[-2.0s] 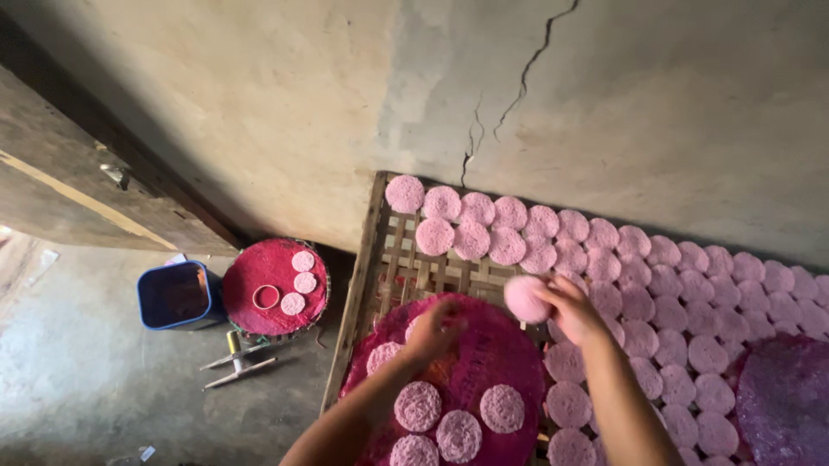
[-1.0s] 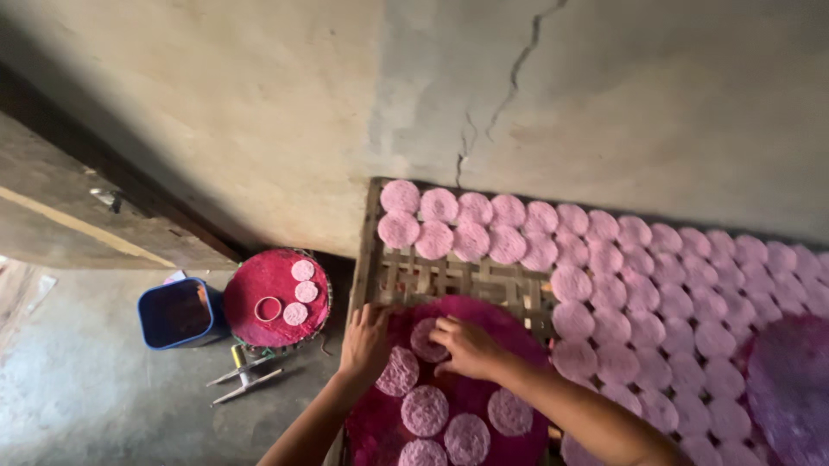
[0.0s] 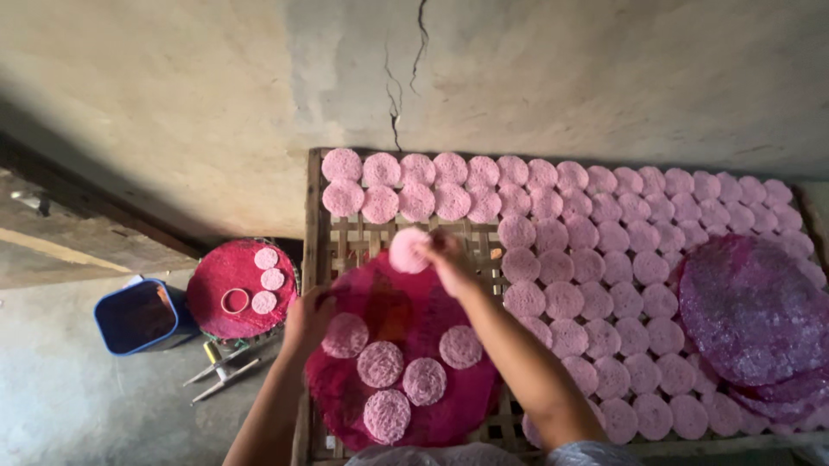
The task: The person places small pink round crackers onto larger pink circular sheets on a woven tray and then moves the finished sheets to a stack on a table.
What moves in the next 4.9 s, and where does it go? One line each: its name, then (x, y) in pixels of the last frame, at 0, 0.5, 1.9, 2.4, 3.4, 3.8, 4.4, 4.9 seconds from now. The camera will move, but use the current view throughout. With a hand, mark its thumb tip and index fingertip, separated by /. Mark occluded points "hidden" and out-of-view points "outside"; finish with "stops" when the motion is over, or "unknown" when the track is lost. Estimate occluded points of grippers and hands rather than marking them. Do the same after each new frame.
pink round sheet with printed markings: (403, 349) (374, 328) (362, 328) (364, 344) (382, 316) (399, 342) (404, 346) (382, 321)
small pink round cracker: (409, 250) (476, 233) (465, 226) stops
small pink round cracker: (460, 347) (423, 319) (474, 270) (466, 262) stops
small pink round cracker: (424, 381) (391, 359) (388, 359) (446, 393) (441, 220) (433, 222) stops
small pink round cracker: (345, 335) (304, 325) (298, 323) (300, 336) (324, 302) (342, 323) (345, 329) (332, 280)
small pink round cracker: (380, 364) (354, 354) (333, 349) (339, 360) (360, 328) (377, 348) (382, 359) (351, 323)
small pink round cracker: (386, 414) (359, 396) (353, 405) (348, 406) (371, 375) (381, 389) (396, 412) (338, 376)
left hand: (332, 298)/(329, 289) (371, 298)/(357, 275) (382, 357)/(378, 332) (430, 376)/(427, 369) (447, 378)/(443, 371) (418, 381)/(414, 353) (335, 355)/(328, 346) (307, 297)/(287, 275)
right hand: (418, 247)/(416, 243) (483, 231)/(487, 217) (468, 289)/(477, 271) (455, 381)/(445, 375) (448, 215)/(450, 202) (456, 252)/(464, 239) (454, 322)/(471, 299) (440, 342)/(455, 324)

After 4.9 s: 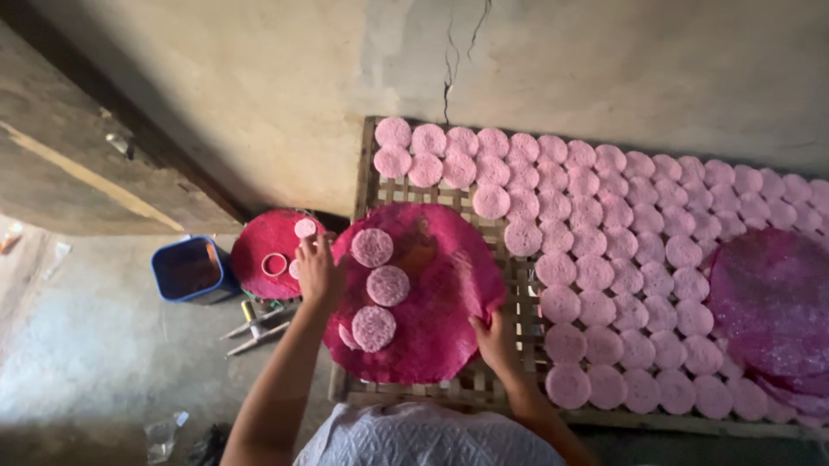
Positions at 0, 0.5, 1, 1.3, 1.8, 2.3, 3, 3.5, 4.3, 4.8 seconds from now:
pink round sheet with printed markings: (414, 293) (402, 298) (383, 306) (371, 293) (365, 289) (367, 290) (367, 288) (356, 293) (376, 294) (381, 305)
small pink round cracker: (372, 247) (375, 250) (390, 266) (482, 281) (489, 271) (497, 269) stops
small pink round cracker: (387, 285) (366, 295) (366, 295) (338, 290) (339, 294) (343, 297) (330, 307) (415, 322) (502, 305) (502, 305)
small pink round cracker: (373, 328) (333, 331) (333, 331) (321, 334) (315, 333) (315, 333) (315, 333) (315, 333) (352, 353) (383, 369)
left hand: (349, 258)/(333, 236) (368, 254)/(358, 243) (358, 279)/(338, 245) (312, 272)/(289, 242) (337, 296)/(343, 260) (345, 298)/(350, 281) (339, 319)/(340, 307) (387, 339)/(392, 313) (346, 348)/(355, 316) (343, 325)/(315, 284)
right hand: (469, 317)/(484, 303) (433, 300)/(444, 285) (392, 274)/(393, 264) (489, 280)/(494, 274) (485, 274)/(500, 257) (372, 303)/(370, 285) (373, 297)/(371, 286) (436, 314)/(420, 311) (390, 348)/(387, 350) (386, 367)/(387, 362)

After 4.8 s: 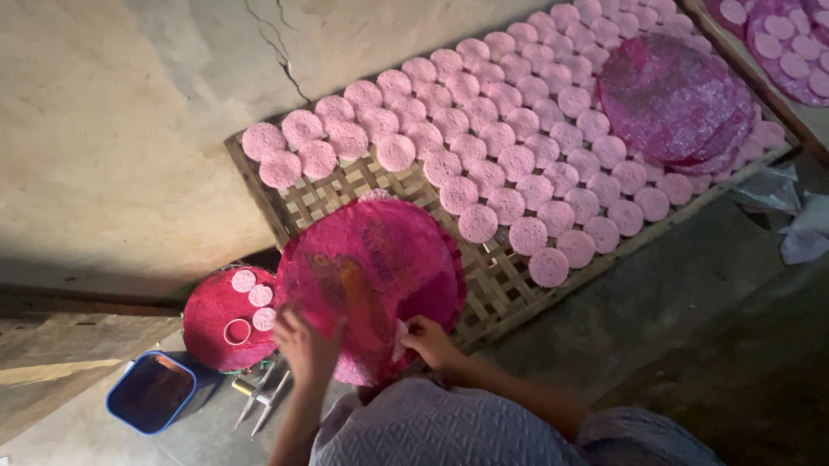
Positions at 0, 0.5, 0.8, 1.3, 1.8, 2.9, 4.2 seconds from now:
pink round sheet with printed markings: (369, 287) (362, 300) (355, 302) (360, 308) (556, 185) (680, 102) (680, 102)
plain magenta round sheet: hidden hidden hidden hidden (413, 270) (391, 262) (391, 262)
small pink round cracker: (402, 339) (492, 277) (474, 259) (489, 257) (500, 243) stops
small pink round cracker: hidden hidden hidden hidden (464, 237) (491, 297) (522, 263)
small pink round cracker: (376, 195) (376, 195) (376, 195) (376, 195) (376, 195) (376, 195) (401, 203)
left hand: (345, 324)/(296, 305) (307, 332)/(270, 323) (283, 337)/(255, 328) (283, 328)/(272, 324) (488, 245)/(475, 231) (480, 320)/(466, 292) (399, 223)/(393, 200)
right hand: (403, 336)/(401, 332) (505, 273)/(502, 267) (487, 254)/(492, 242) (484, 251)/(492, 234) (666, 125)/(648, 119) (488, 298)/(489, 300) (414, 217)/(410, 206)

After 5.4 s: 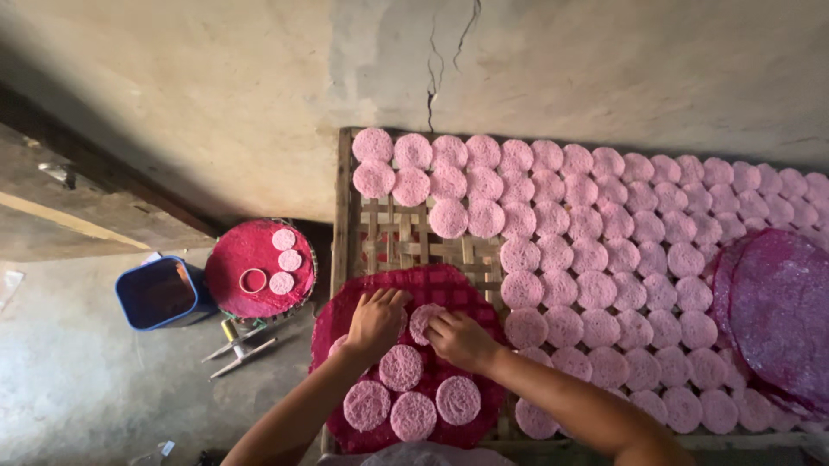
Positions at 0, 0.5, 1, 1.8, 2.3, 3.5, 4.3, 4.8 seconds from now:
plain magenta round sheet: (408, 356) (408, 356) (408, 356) (408, 356) (408, 356) (399, 338) (396, 337) (367, 329)
small pink round cracker: (427, 324) (413, 229) (418, 215) stops
small pink round cracker: (375, 320) (375, 320) (384, 315) (393, 234) (379, 205) stops
small pink round cracker: (400, 368) (400, 368) (400, 368) (400, 368) (400, 368) (441, 282) (492, 245) (492, 245)
small pink round cracker: (341, 349) (341, 349) (341, 349) (341, 349) (341, 349) (343, 344) (357, 332) (469, 284)
small pink round cracker: (367, 404) (367, 404) (367, 404) (367, 404) (367, 404) (367, 404) (359, 380) (340, 377)
small pink round cracker: (413, 416) (413, 416) (413, 416) (413, 416) (413, 416) (413, 416) (413, 416) (388, 379)
small pink round cracker: (457, 400) (457, 400) (457, 400) (457, 400) (457, 400) (457, 400) (457, 400) (428, 351)
left hand: (401, 314)/(406, 299) (399, 231)/(396, 225) (379, 277)/(382, 254) (380, 240)/(384, 233) (370, 204)/(361, 199) (316, 339)/(319, 333) (328, 328)/(334, 319) (282, 329)/(286, 319)
right hand: (431, 344)/(427, 329) (423, 224)/(424, 213) (398, 283)/(400, 279) (411, 221)/(406, 223) (402, 204)/(398, 188) (464, 275)/(460, 264) (394, 313)/(390, 305) (480, 281)/(480, 270)

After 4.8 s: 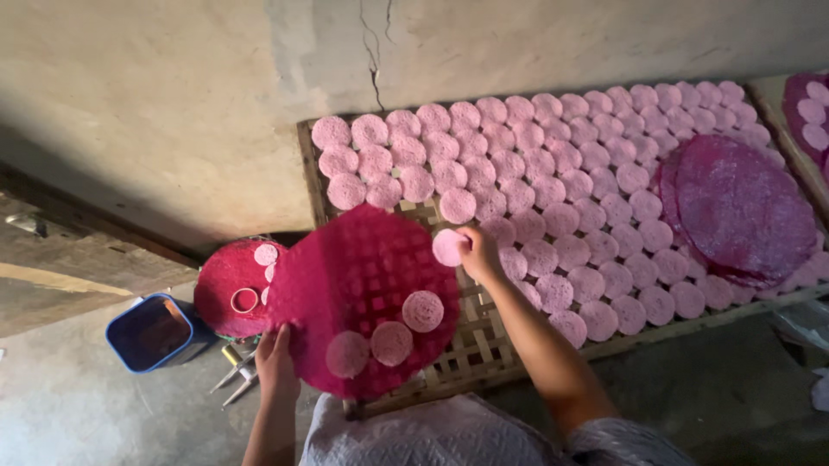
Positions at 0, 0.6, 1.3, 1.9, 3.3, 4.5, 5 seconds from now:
plain magenta round sheet: (363, 302) (381, 297) (360, 305) (358, 290) (375, 303) (618, 312) (780, 228)
small pink round cracker: (449, 247) (469, 237) (469, 237) (469, 237) (469, 237) (469, 237) hidden
small pink round cracker: (347, 353) (389, 339) (475, 271) (473, 266) (473, 266) (473, 266) hidden
small pink round cracker: (391, 343) (389, 346) (388, 349) (419, 334) (489, 303) hidden hidden
small pink round cracker: (422, 311) (431, 313) (420, 316) hidden (476, 346) (556, 368) hidden
left hand: (283, 325)/(285, 315) (358, 349)/(365, 342) (347, 378)/(348, 368) (360, 350)/(365, 348) (343, 356)/(349, 334) (570, 386)/(584, 343) (641, 344)/(651, 318)
right hand: (460, 243)/(458, 232) (389, 360)/(384, 334) (484, 267)/(488, 259) (425, 320)/(422, 316) (487, 341)/(486, 337) (738, 306)/(727, 288) outside

